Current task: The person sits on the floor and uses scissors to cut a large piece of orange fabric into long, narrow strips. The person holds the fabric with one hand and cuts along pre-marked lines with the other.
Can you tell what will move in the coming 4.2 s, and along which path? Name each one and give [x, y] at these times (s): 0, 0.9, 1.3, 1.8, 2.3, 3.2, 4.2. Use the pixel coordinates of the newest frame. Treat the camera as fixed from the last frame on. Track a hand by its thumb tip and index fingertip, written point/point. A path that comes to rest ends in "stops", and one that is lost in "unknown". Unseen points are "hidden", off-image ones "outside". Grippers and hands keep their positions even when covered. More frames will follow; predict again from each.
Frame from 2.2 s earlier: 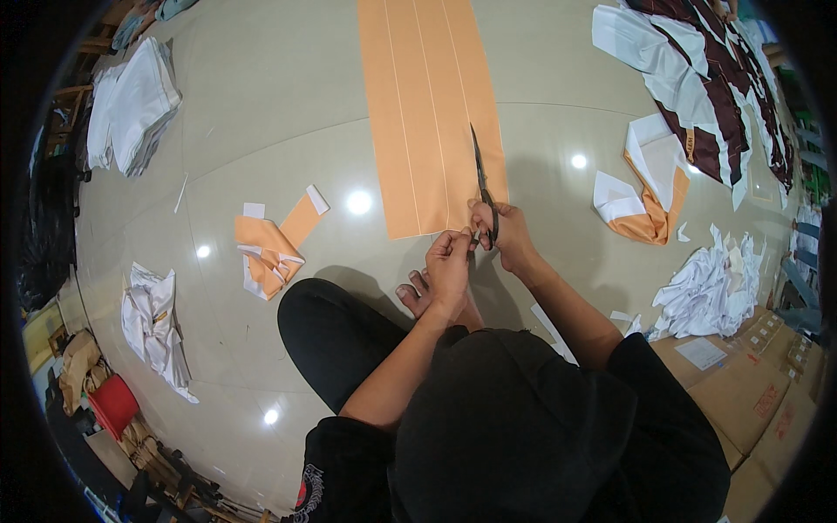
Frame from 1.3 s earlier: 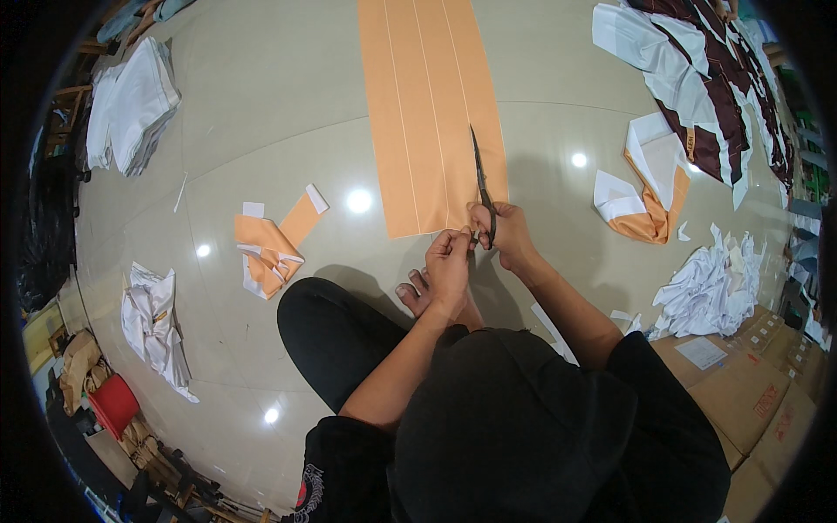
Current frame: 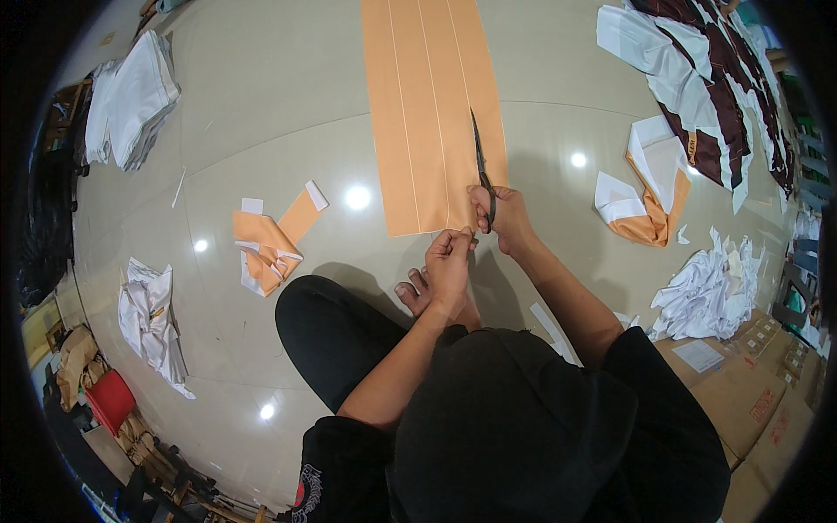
black scissors: [483, 170] [481, 155] [480, 155] [479, 156] [478, 140] [478, 141] [476, 129]
right hand: [472, 190]/[478, 202] [471, 176]/[477, 191] [470, 176]/[477, 188] [470, 180]/[478, 192] [467, 159]/[473, 174] [468, 162]/[476, 174] [465, 150]/[473, 160]

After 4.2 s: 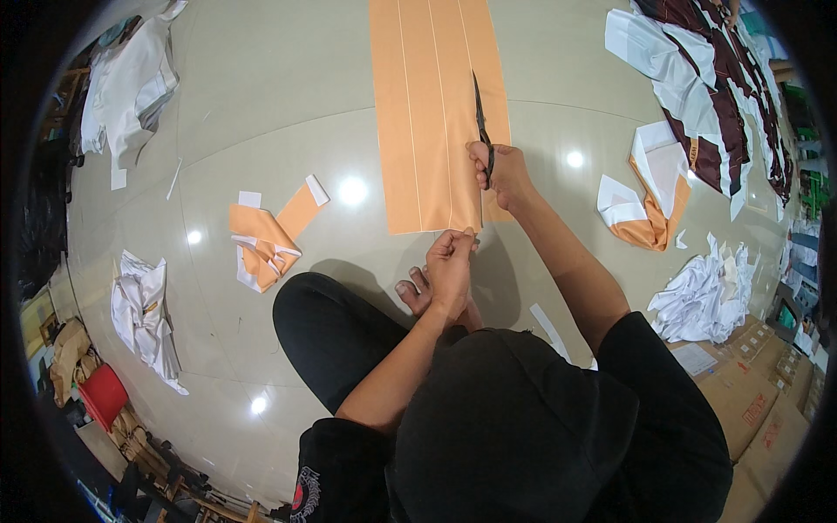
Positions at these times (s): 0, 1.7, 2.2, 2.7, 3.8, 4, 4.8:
black scissors: [481, 127] [479, 110] [479, 111] [479, 107] [477, 92] [478, 93] [476, 79]
right hand: [469, 147]/[477, 158] [467, 129]/[474, 140] [467, 133]/[475, 142] [468, 129]/[474, 139] [467, 116]/[476, 124] [467, 117]/[476, 125] [467, 102]/[474, 113]

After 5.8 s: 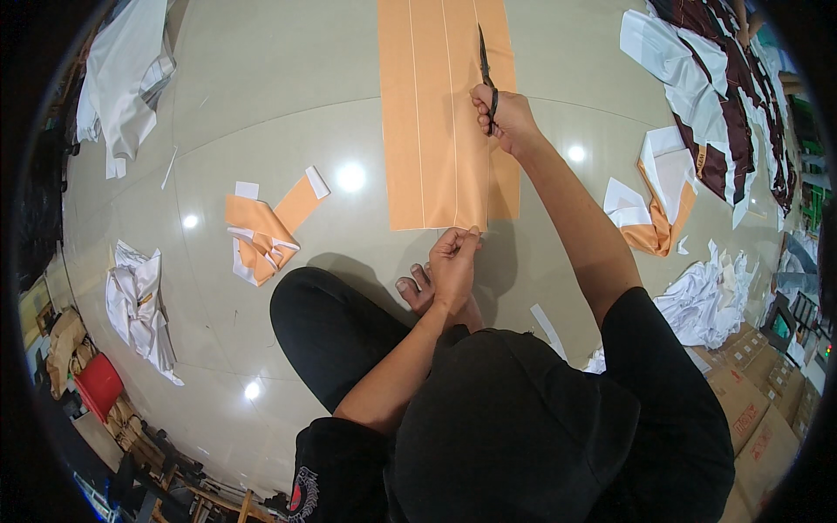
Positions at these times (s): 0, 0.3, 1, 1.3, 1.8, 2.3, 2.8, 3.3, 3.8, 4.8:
black scissors: [485, 72] [486, 72] [485, 55] [485, 56] [484, 58] [484, 42] [484, 45] [483, 31] [482, 31] [483, 24]
right hand: [473, 95]/[481, 104] [472, 94]/[481, 105] [473, 75]/[480, 86] [473, 76]/[481, 85] [473, 78]/[481, 87] [472, 62]/[480, 72] [472, 66]/[481, 73] [472, 49]/[481, 59] [470, 49]/[479, 58] [469, 37]/[479, 49]

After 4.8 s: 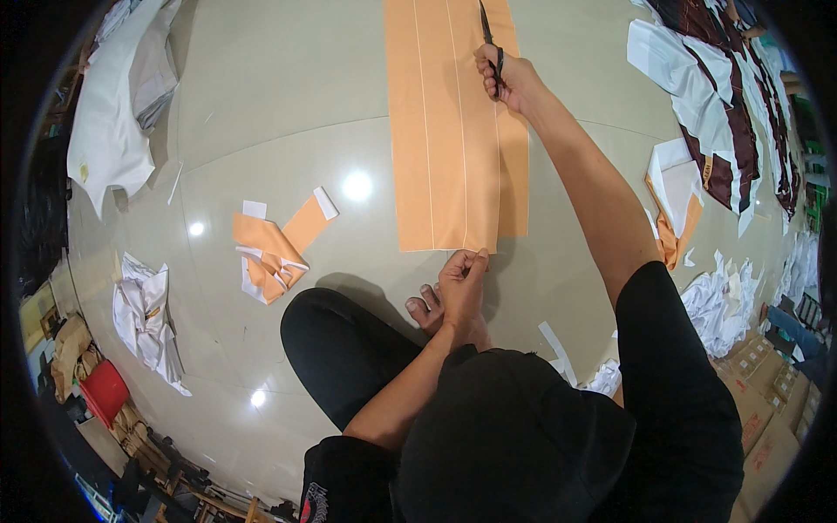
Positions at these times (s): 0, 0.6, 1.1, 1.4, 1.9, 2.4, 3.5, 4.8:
right hand: [476, 52]/[486, 65] [474, 51]/[484, 61] [474, 54]/[486, 62] [476, 44]/[488, 55] [474, 36]/[485, 46] [473, 36]/[483, 45] [472, 38]/[483, 46] [475, 21]/[482, 31]

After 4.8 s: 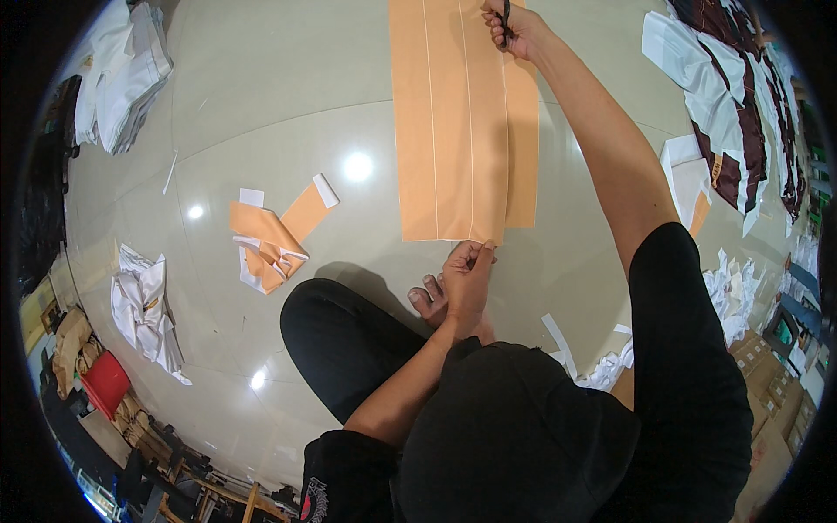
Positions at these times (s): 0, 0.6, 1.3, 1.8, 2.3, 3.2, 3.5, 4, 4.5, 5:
black scissors: [505, 13] [504, 15] [501, 17] [500, 15] [505, 14] [505, 14] [507, 13] [504, 12] [503, 11] [509, 81]
right hand: [484, 3]/[492, 13] [483, 4]/[490, 13] outside outside/[487, 1] outside outside outside outside outside [533, 110]/[542, 108]

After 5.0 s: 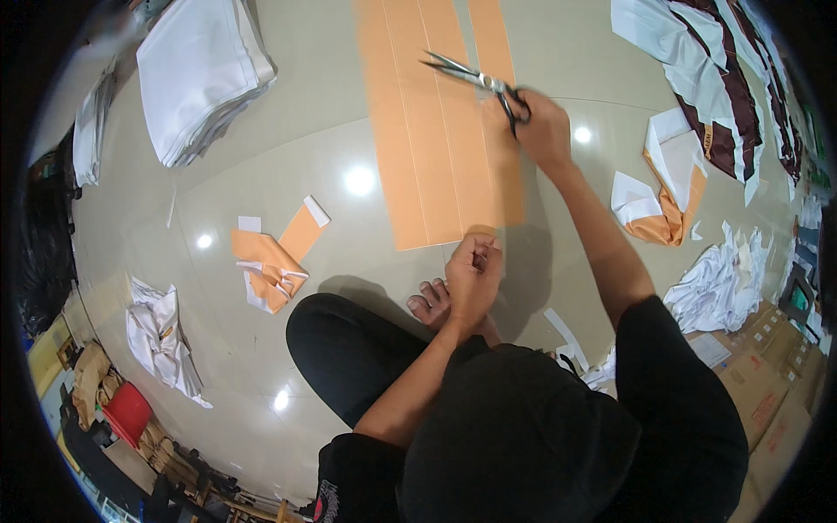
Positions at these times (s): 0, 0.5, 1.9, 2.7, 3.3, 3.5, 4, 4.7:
black scissors: [484, 81] [524, 167] outside [517, 116] [532, 186] [542, 212] [522, 299] [504, 266]
large orange fabric with white lines: [425, 118] [429, 94] [434, 78] [487, 77] [488, 95] [491, 99] [497, 110] [492, 108]
narrow orange fabric strip: [502, 105] [356, 229] [271, 271] stops
left hand: [495, 247]/[492, 242] [341, 239]/[332, 216] [491, 242]/[483, 191] [481, 232]/[454, 196] [449, 219]/[438, 219] [454, 217]/[451, 219] [487, 226]/[485, 232] [489, 227]/[488, 241]
right hand: [511, 107]/[520, 103] [513, 227]/[517, 211] [429, 20]/[450, 6] [513, 156]/[541, 142] [529, 217]/[554, 209] [527, 244]/[544, 244] [518, 321]/[515, 336] [501, 293]/[498, 310]

